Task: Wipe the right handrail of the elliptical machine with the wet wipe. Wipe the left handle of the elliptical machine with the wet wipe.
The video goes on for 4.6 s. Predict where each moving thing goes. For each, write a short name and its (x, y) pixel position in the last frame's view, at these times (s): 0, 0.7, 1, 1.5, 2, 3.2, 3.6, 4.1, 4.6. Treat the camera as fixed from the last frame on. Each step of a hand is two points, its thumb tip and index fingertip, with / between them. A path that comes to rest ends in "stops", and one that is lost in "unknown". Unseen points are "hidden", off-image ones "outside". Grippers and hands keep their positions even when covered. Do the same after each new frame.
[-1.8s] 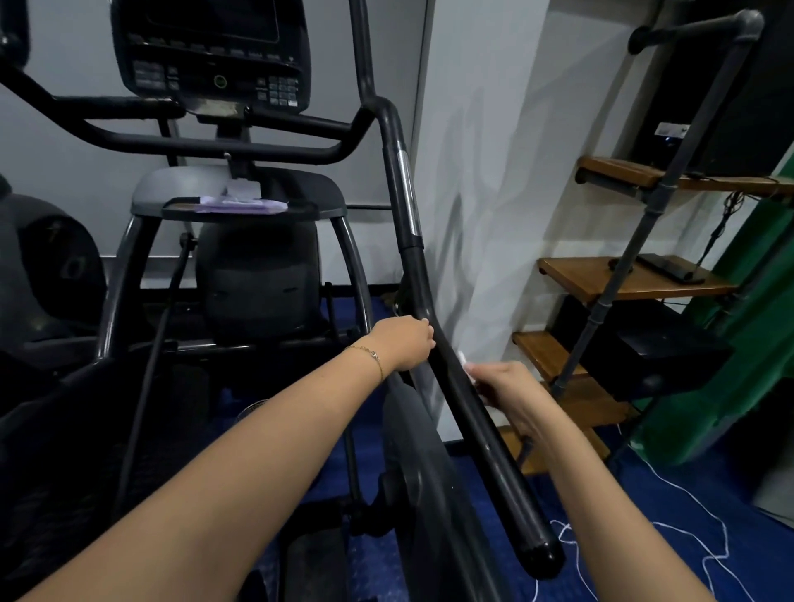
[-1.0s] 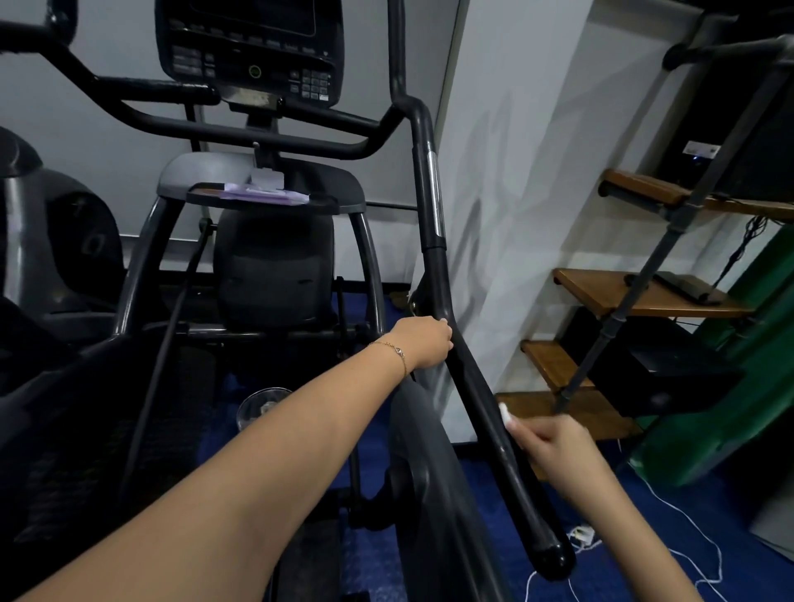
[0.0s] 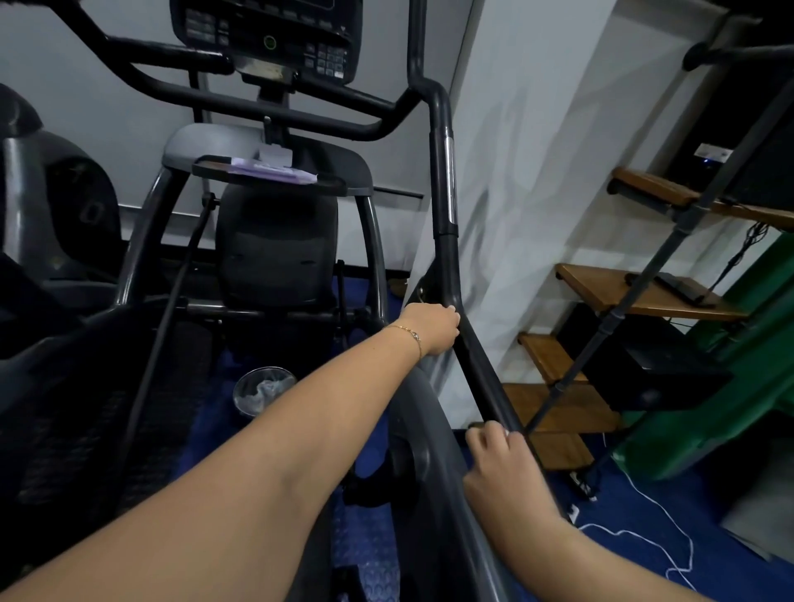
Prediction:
white wet wipe: (505, 433) (524, 460) (520, 460) (445, 305) (445, 200) (420, 78) (314, 104) (205, 118) (113, 130)
left hand: (448, 321)/(447, 315) (447, 321)/(449, 314) (452, 320)/(448, 315) (420, 280)/(444, 257) (414, 206)/(444, 190) (410, 127)/(422, 112) (312, 96)/(320, 94) (191, 99)/(201, 102) (68, 102)/(87, 109)
right hand: (480, 476)/(482, 465) (513, 480)/(525, 481) (526, 498)/(523, 485) (450, 306)/(442, 303) (448, 208)/(447, 208) (422, 70)/(434, 72) (323, 102)/(316, 97) (229, 125)/(238, 107) (134, 120)/(126, 122)

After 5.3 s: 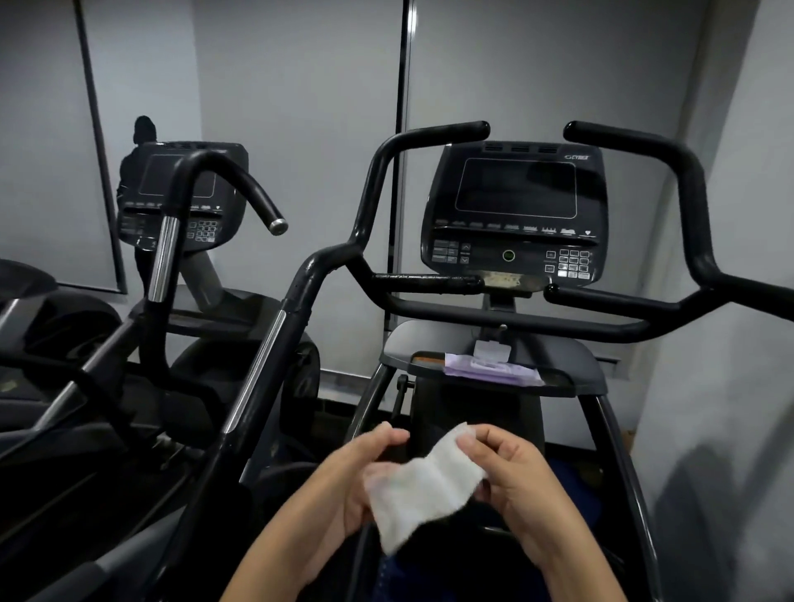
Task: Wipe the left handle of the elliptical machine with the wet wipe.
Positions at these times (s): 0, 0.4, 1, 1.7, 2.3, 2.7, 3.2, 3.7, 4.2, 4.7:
white wet wipe: (422, 489) (414, 445) (435, 318) (459, 275) (450, 276) (441, 277) (407, 275) (393, 276) (391, 287) (389, 298)
left hand: (406, 432)/(418, 441) (418, 430)/(406, 386) (430, 310)/(432, 314) (352, 248)/(350, 242) (347, 246)/(349, 247) (352, 252)/(351, 249) stops
right hand: (450, 439)/(439, 444) (415, 439)/(414, 404) (439, 327)/(445, 308) (460, 277)/(462, 279) (460, 288)/(457, 284) (448, 274)/(444, 276) (419, 284)/(417, 280) (403, 277)/(401, 280) (384, 271)/(379, 275) (392, 295)/(387, 295)

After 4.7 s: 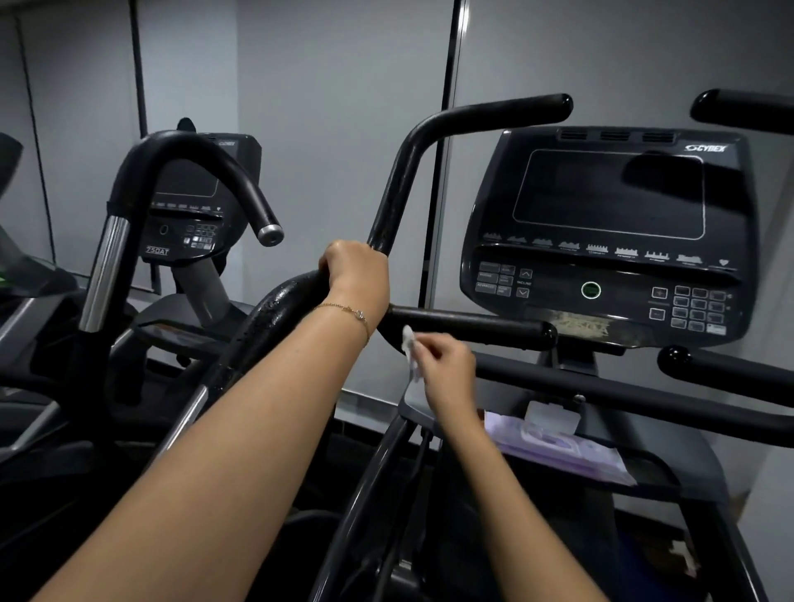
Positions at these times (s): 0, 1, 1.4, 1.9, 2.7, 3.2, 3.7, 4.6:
white wet wipe: (409, 346) (469, 354) (495, 359) (533, 364) (500, 313) (536, 312) (568, 195) (482, 103)
left hand: (357, 274)/(357, 270) (355, 275)/(356, 268) (355, 275)/(355, 272) (356, 276)/(355, 273) (356, 277)/(353, 263) (356, 279)/(354, 259) (374, 228)/(378, 225) (403, 159)/(405, 136)
right hand: (414, 342)/(406, 341) (466, 350)/(468, 348) (492, 352)/(498, 348) (532, 356)/(533, 354) (517, 304)/(505, 302) (546, 302)/(537, 303) (569, 199)/(566, 186) (500, 98)/(491, 102)

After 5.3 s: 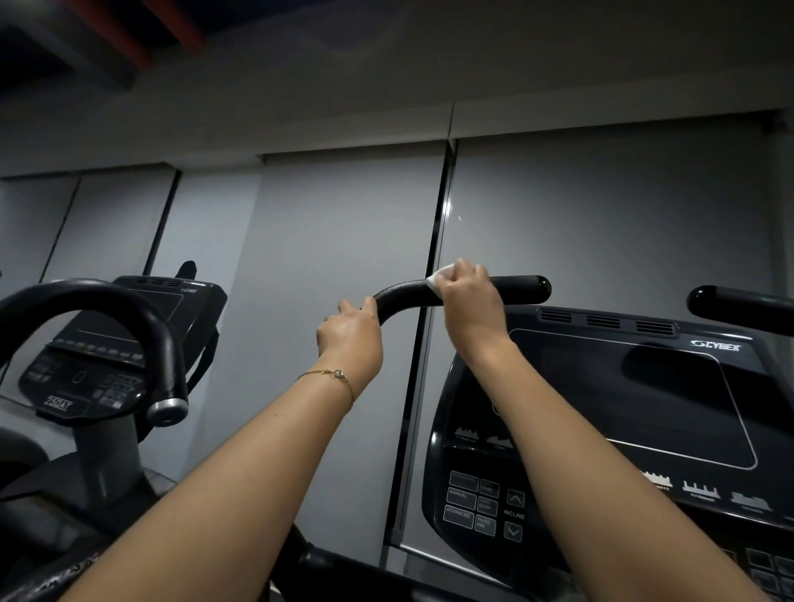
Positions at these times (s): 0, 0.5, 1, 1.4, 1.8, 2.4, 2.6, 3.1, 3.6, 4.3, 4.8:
white wet wipe: (438, 279) (485, 291) (470, 283) (424, 283) (389, 297) (363, 307) (358, 314) (361, 310) (356, 316) (349, 334) (330, 367)
left hand: (351, 335)/(358, 306) (352, 333)/(359, 305) (354, 333)/(359, 304) (353, 336)/(359, 303) (329, 381)/(322, 372) unknown
right hand: (456, 288)/(439, 274) (490, 297)/(482, 282) (474, 287)/(470, 279) (439, 287)/(429, 285) (406, 302)/(388, 289) (353, 310)/(358, 305) (357, 323)/(352, 313) (357, 314)/(355, 306) (354, 320)/(352, 311) (346, 331)/(365, 336) (331, 374)/(327, 366)

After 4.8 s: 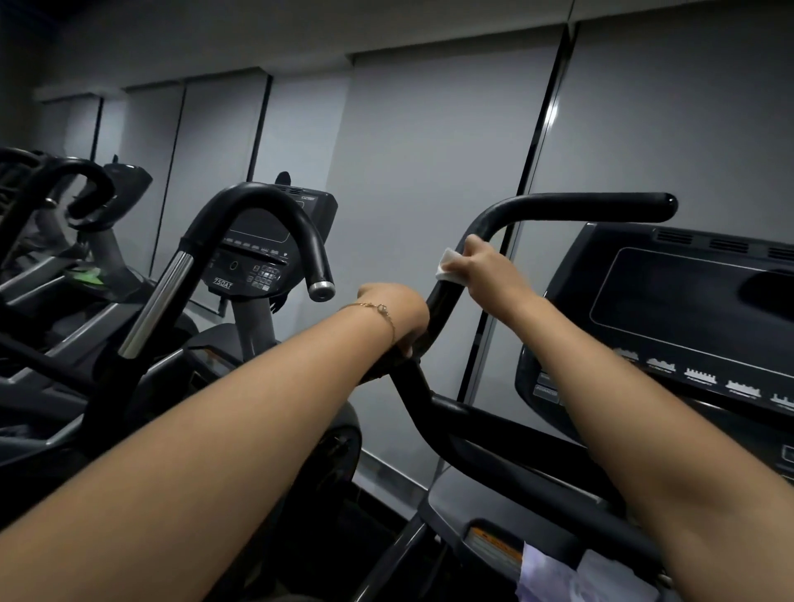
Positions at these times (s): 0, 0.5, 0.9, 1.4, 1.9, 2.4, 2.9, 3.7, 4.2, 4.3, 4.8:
white wet wipe: (450, 267) (446, 275) (433, 294) (428, 314) (424, 311) (410, 331) (346, 347) (335, 357) (268, 391) (253, 414) (309, 373)
left hand: (413, 347)/(402, 323) (411, 336)/(405, 323) (396, 347)/(380, 319) (392, 338)/(385, 326) (395, 343)/(376, 322) (385, 343)/(363, 318) (313, 386)/(294, 359) (294, 413)/(279, 384) (241, 486)/(194, 491) (238, 487)/(183, 495) (236, 486)/(196, 475)
right hand: (452, 273)/(447, 266) (453, 281)/(440, 268) (436, 301)/(439, 301) (432, 318)/(425, 308) (424, 306)/(438, 323) (417, 327)/(404, 316) (354, 348)/(334, 334) (342, 359)/(319, 341) (300, 426)/(264, 398) (292, 445)/(250, 420) (288, 361)/(294, 355)

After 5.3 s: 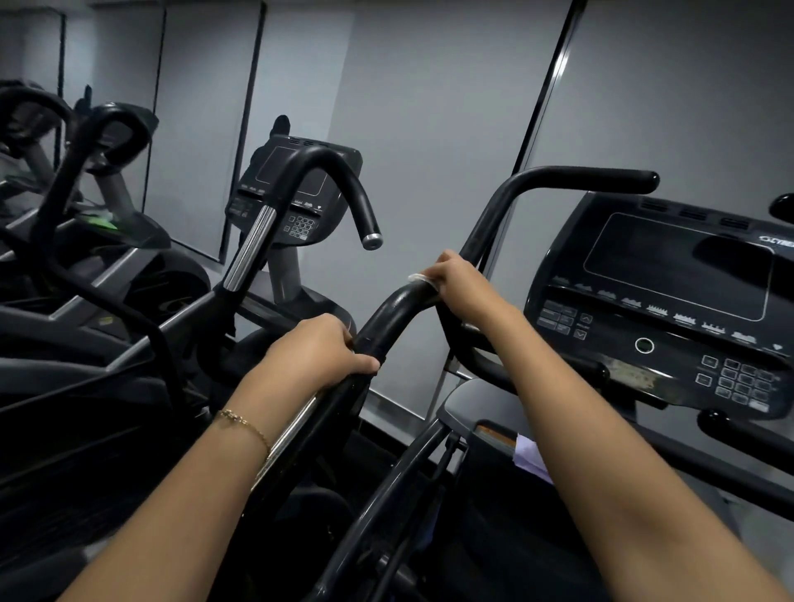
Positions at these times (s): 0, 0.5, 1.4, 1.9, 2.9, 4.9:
white wet wipe: (422, 279) (448, 303) (424, 315) (429, 315) (362, 364) (258, 497)
left hand: (381, 364)/(355, 358) (386, 342)/(402, 296) (381, 337)/(403, 285) (381, 334)/(402, 286) (298, 459)/(294, 418) (237, 533)/(231, 495)
right hand: (423, 277)/(416, 281) (453, 291)/(445, 291) (421, 318)/(428, 312) (434, 304)/(433, 306) (363, 356)/(360, 356) (239, 511)/(278, 519)

